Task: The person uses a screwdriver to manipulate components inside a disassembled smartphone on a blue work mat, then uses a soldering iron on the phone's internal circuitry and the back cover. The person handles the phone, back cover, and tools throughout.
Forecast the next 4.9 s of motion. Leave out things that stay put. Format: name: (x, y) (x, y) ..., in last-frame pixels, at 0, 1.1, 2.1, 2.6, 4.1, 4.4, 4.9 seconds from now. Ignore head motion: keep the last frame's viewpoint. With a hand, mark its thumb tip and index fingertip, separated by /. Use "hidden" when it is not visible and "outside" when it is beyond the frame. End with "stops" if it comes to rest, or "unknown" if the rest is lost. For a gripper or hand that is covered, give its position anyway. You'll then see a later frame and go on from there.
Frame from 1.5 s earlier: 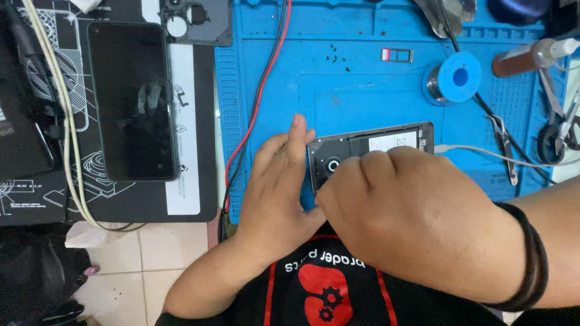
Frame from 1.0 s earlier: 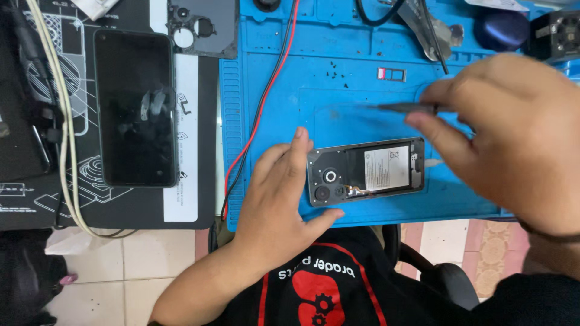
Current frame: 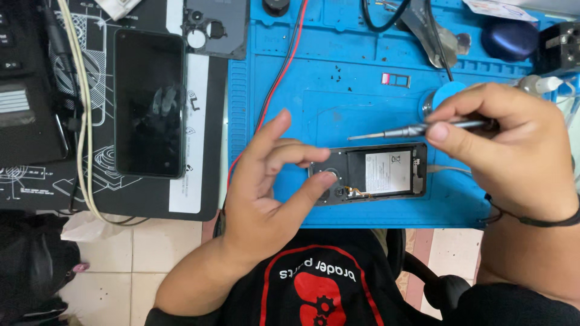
silver precision screwdriver: (419, 130) (415, 187) (364, 207) (365, 204) (362, 201) (361, 211) (415, 119)
left hand: (327, 182)/(283, 118) (331, 227)/(285, 121) (327, 211)/(306, 121) (330, 209)/(314, 122) (334, 209)/(320, 122) (333, 208)/(317, 123) (340, 215)/(305, 119)
right hand: (431, 131)/(434, 117) (430, 201)/(436, 170) (396, 244)/(385, 217) (406, 249)/(357, 210) (400, 244)/(400, 219) (402, 232)/(405, 223) (411, 135)/(427, 114)

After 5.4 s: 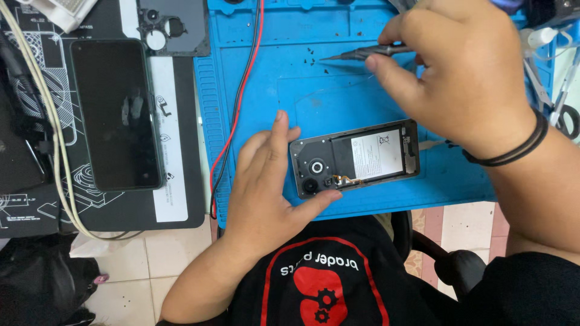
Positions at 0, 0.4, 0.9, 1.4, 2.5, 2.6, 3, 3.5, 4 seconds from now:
silver precision screwdriver: (373, 53) (385, 65) (378, 133) (379, 141) (383, 150) (395, 148) (469, 133) (445, 144) (437, 146)
left hand: (336, 197)/(275, 111) (315, 174)/(264, 107) (312, 163)/(247, 101) (311, 168)/(247, 106) (339, 191)/(277, 109) (332, 198)/(267, 112) (308, 207)/(268, 121) (307, 207)/(268, 124) (306, 205)/(270, 125)
right hand: (382, 64)/(395, 50) (394, 79)/(410, 57) (387, 141)/(396, 118) (386, 149)/(395, 126) (388, 162)/(392, 136) (402, 158)/(411, 131) (480, 144)/(496, 119) (458, 148)/(464, 134) (444, 164)/(459, 140)

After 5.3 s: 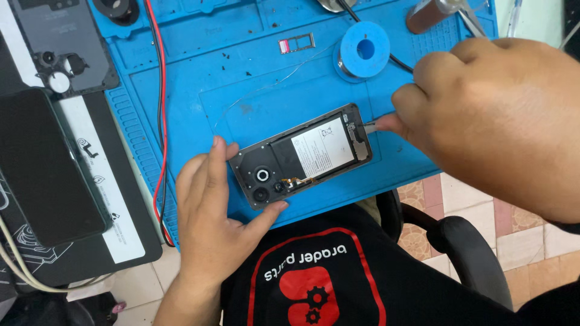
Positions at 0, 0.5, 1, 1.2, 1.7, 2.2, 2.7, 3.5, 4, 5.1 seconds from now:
silver precision screwdriver: (373, 124) (369, 125) (373, 121) (402, 124) (354, 154) (353, 163) (395, 134) (372, 106) (371, 106) (374, 110)
left hand: (278, 205)/(213, 136) (275, 205)/(208, 135) (274, 206)/(221, 143) (276, 200)/(239, 158) (299, 188)/(294, 172) (301, 202)/(293, 187) (292, 214)/(205, 133) (284, 209)/(221, 138) (282, 208)/(229, 142) (284, 211)/(229, 146)
right hand: (403, 134)/(441, 112) (394, 137)/(424, 117) (393, 134)/(414, 116) (409, 143)/(424, 113) (367, 168)/(369, 138) (367, 176)/(365, 150) (421, 145)/(415, 122) (407, 125)/(398, 109) (388, 116)/(426, 90) (401, 134)/(418, 107)

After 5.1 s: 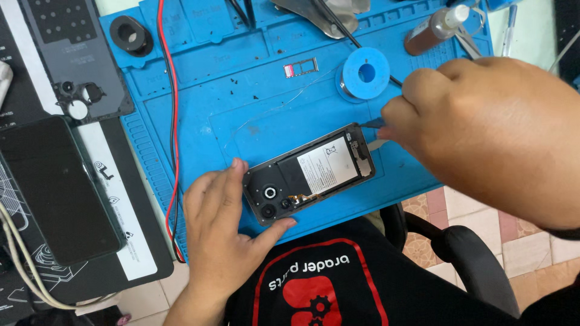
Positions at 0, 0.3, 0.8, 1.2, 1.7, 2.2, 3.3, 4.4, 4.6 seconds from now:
silver precision screwdriver: (375, 124) (382, 79) (289, 66) (326, 84) (355, 149) (397, 147) (392, 148) (404, 141) (353, 77)
left hand: (289, 222)/(235, 161) (296, 221)/(245, 158) (309, 216)/(253, 153) (264, 183)/(210, 148) (292, 194)/(214, 153) (317, 226)/(205, 155) (292, 214)/(225, 148) (302, 216)/(245, 147) (311, 216)/(248, 144)
right hand: (403, 147)/(418, 121) (389, 96)/(401, 72) (303, 74)/(303, 53) (340, 90)/(338, 66) (373, 160)/(366, 133) (416, 160)/(418, 130) (407, 164)/(398, 121) (412, 152)/(418, 126) (367, 89)/(379, 64)

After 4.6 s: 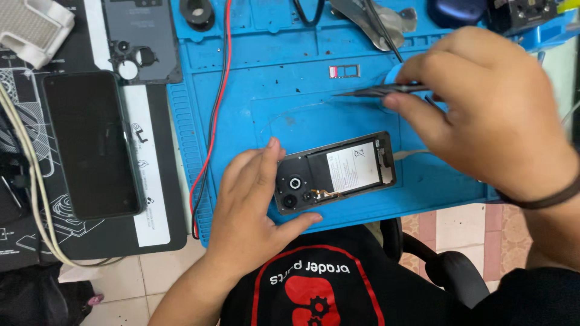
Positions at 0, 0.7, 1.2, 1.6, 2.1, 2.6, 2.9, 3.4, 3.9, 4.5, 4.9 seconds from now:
silver precision screwdriver: (384, 91) (380, 132) (378, 168) (389, 180) (423, 133) (408, 129) (395, 131) (406, 128) (394, 133) (406, 134) (409, 96)
left hand: (316, 220)/(272, 137) (295, 184)/(231, 132) (309, 197)/(237, 140) (314, 199)/(247, 139) (309, 213)/(228, 129) (298, 213)/(231, 132) (299, 213)/(232, 134) (303, 213)/(242, 135) (304, 214)/(245, 137) (308, 214)/(250, 136) (314, 214)/(253, 135)
right hand: (395, 104)/(412, 82) (389, 134)/(394, 113) (392, 174)/(400, 152) (404, 193)/(411, 168) (424, 146)/(439, 124) (420, 135)/(433, 119) (403, 148)/(412, 110) (410, 149)/(407, 103) (422, 142)/(456, 130) (410, 156)/(430, 132) (411, 111)/(429, 87)

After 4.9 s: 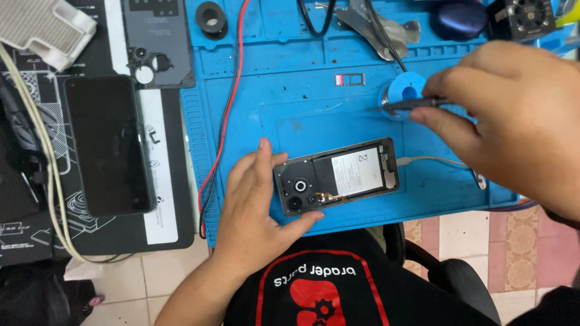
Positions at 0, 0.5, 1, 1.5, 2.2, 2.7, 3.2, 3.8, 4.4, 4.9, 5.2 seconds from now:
silver precision screwdriver: (412, 104) (340, 76) (363, 156) (371, 167) (376, 176) (419, 180) (404, 173) (400, 171) (402, 172) (406, 172) (374, 96)
left hand: (317, 218)/(259, 139) (315, 203)/(259, 135) (308, 188)/(230, 123) (306, 195)/(220, 137) (312, 200)/(250, 149) (305, 219)/(248, 132) (301, 216)/(251, 135) (305, 216)/(259, 138) (304, 216)/(261, 139) (308, 217)/(266, 138) (313, 210)/(266, 138)
right hand: (414, 119)/(432, 96) (345, 87)/(358, 65) (378, 161)/(377, 150) (382, 174)/(383, 157) (386, 178)/(388, 169) (441, 198)/(445, 179) (422, 188)/(439, 179) (420, 185)/(411, 153) (416, 193)/(436, 176) (420, 191)/(434, 177) (378, 109)/(393, 87)

